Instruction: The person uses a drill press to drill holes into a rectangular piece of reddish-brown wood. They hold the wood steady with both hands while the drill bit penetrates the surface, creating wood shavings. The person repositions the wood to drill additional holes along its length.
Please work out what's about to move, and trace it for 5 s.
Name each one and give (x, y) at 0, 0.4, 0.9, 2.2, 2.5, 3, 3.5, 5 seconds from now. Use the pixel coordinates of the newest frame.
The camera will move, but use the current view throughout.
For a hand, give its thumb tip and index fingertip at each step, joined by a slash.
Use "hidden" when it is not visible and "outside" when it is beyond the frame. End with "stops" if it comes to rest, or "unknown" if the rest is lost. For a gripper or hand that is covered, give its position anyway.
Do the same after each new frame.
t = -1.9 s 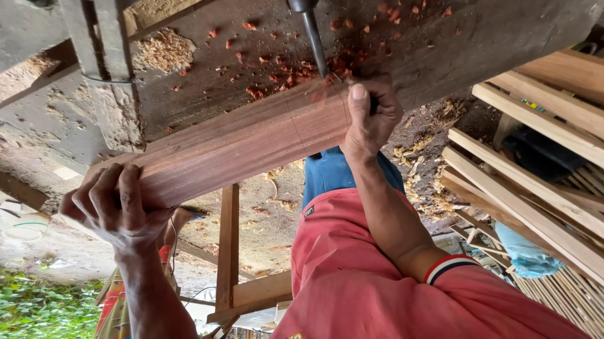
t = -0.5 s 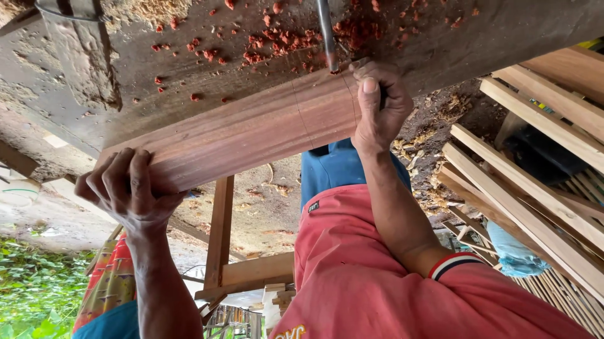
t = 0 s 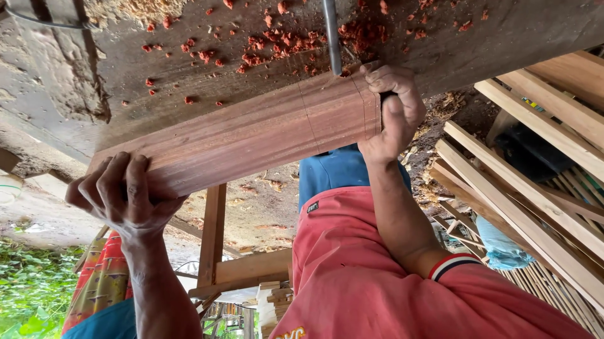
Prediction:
reddish-brown rectangular wood piece: (241, 138) (242, 135) (239, 135) (232, 118) (231, 114) (231, 114) (242, 135) (242, 122)
left hand: (163, 177)/(142, 154) (164, 173)/(143, 153) (153, 175)/(142, 151) (140, 159)/(124, 140) (132, 157)/(119, 135) (135, 148)/(116, 132) (173, 167)/(144, 150) (156, 164)/(140, 148)
right hand: (392, 102)/(375, 92) (380, 83)/(378, 83) (379, 80)/(376, 84) (380, 61)/(372, 70) (381, 59)/(374, 70) (380, 56)/(376, 61) (382, 88)/(379, 91) (383, 73)/(379, 76)

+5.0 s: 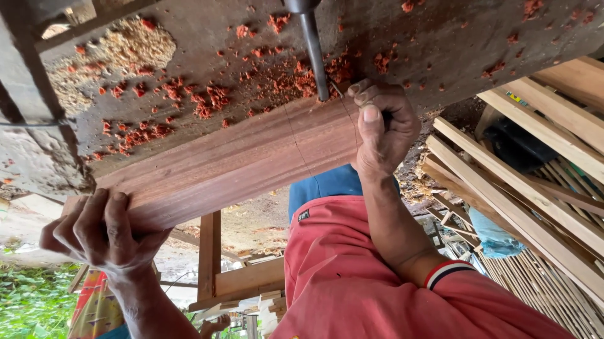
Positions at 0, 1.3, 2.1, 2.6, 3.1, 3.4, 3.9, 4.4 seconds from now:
reddish-brown rectangular wood piece: (228, 166) (224, 162) (216, 173) (216, 165) (214, 160) (248, 157) (246, 174) (240, 166)
left hand: (142, 213)/(123, 196) (127, 219)/(111, 191) (139, 207)/(107, 187) (148, 211)/(104, 184) (137, 220)/(95, 189) (242, 243)/(244, 212) (164, 215)/(150, 195) (171, 212)/(144, 189)
right hand: (369, 111)/(365, 110) (367, 107)/(363, 107) (365, 119)/(360, 118) (369, 111)/(361, 115) (366, 102)/(357, 104) (357, 95)/(359, 95) (377, 106)/(376, 105) (384, 107)/(378, 108)

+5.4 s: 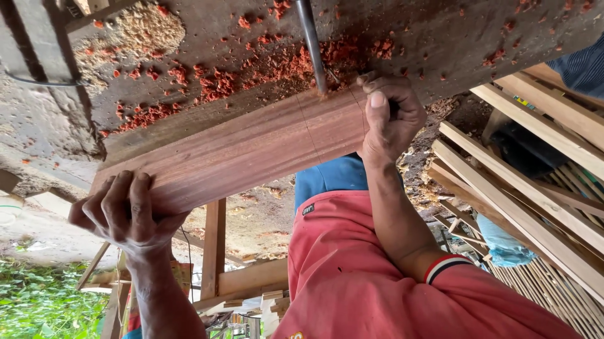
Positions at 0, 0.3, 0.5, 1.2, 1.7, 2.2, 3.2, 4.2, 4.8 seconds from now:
reddish-brown rectangular wood piece: (241, 153) (236, 152) (236, 150) (231, 143) (230, 141) (242, 156) (232, 157) (234, 145) (227, 148)
left hand: (170, 188)/(145, 174) (159, 194)/(141, 173) (153, 189)/(139, 171) (140, 185)/(125, 163) (154, 176)/(122, 162) (165, 189)/(147, 173) (153, 192)/(139, 172) (149, 187)/(135, 164) (152, 183)/(133, 165)
right hand: (373, 95)/(369, 96) (373, 93)/(369, 93) (374, 90)/(370, 90) (373, 81)/(371, 82) (373, 77)/(368, 79) (376, 105)/(370, 105) (365, 102)/(365, 102) (365, 94)/(363, 94) (367, 91)/(365, 89)

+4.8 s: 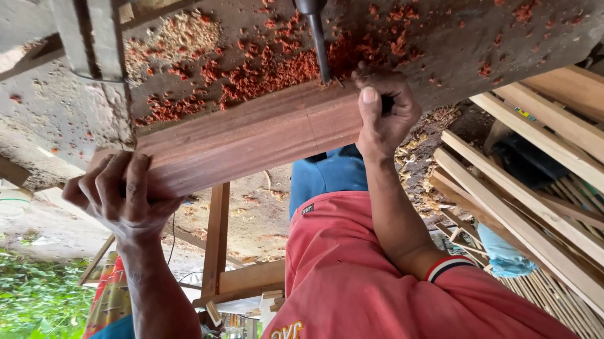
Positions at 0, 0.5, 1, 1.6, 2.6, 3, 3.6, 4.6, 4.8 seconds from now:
reddish-brown rectangular wood piece: (234, 141) (237, 141) (237, 140) (233, 138) (244, 151) (246, 147) (257, 139) (253, 132) (251, 132)
left hand: (163, 172)/(147, 154) (167, 172)/(143, 154) (169, 173)/(142, 153) (148, 165)/(139, 154) (189, 176)/(165, 162) (180, 171)/(167, 157) (198, 178)/(169, 161) (184, 173)/(167, 152) (185, 173)/(164, 153)
right hand: (366, 92)/(365, 91) (364, 100)/(363, 100) (365, 98)/(364, 100) (362, 87)/(364, 87) (373, 101)/(371, 101) (377, 97)/(376, 98) (372, 88)/(369, 91) (376, 87)/(375, 85) (376, 85)/(376, 84)

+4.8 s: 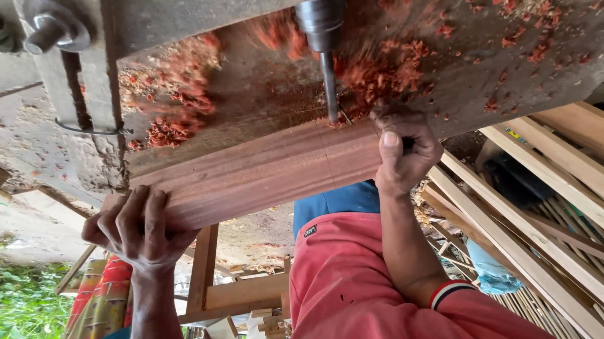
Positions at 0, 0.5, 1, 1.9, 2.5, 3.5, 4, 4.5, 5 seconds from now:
reddish-brown rectangular wood piece: (255, 175) (255, 172) (251, 169) (255, 186) (255, 177) (257, 168) (246, 166) (252, 174) (251, 164)
left hand: (182, 214)/(160, 192) (171, 212)/(157, 189) (170, 198)/(152, 183) (177, 210)/(167, 192) (177, 213)/(162, 189) (168, 211)/(154, 185) (150, 203)/(149, 186) (170, 199)/(157, 179) (162, 204)/(151, 179)
right hand: (386, 135)/(385, 131) (388, 130)/(387, 128) (390, 126)/(389, 121) (391, 149)/(386, 145) (387, 140)/(386, 137) (388, 136)/(384, 134) (384, 125)/(382, 123) (391, 138)/(388, 134) (392, 125)/(388, 121)

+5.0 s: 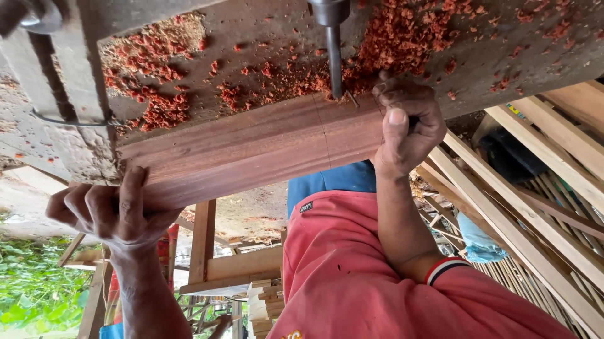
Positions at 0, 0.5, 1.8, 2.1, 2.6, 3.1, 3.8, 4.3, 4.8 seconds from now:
reddish-brown rectangular wood piece: (243, 153) (248, 161) (265, 161) (264, 160) (271, 156) (267, 149) (265, 157) (269, 171) (266, 163)
left hand: (153, 193)/(139, 168) (177, 186)/(151, 174) (188, 204)/(173, 174) (183, 200)/(173, 174) (187, 197)/(174, 173) (176, 192)/(162, 162) (185, 187)/(167, 169) (186, 197)/(182, 180) (189, 198)/(171, 177)
right hand: (392, 111)/(388, 106) (391, 115)/(388, 110) (407, 121)/(403, 115) (407, 117)/(403, 110) (409, 115)/(403, 109) (417, 106)/(409, 99) (413, 113)/(410, 108) (403, 133)/(401, 128) (402, 125)/(397, 119)

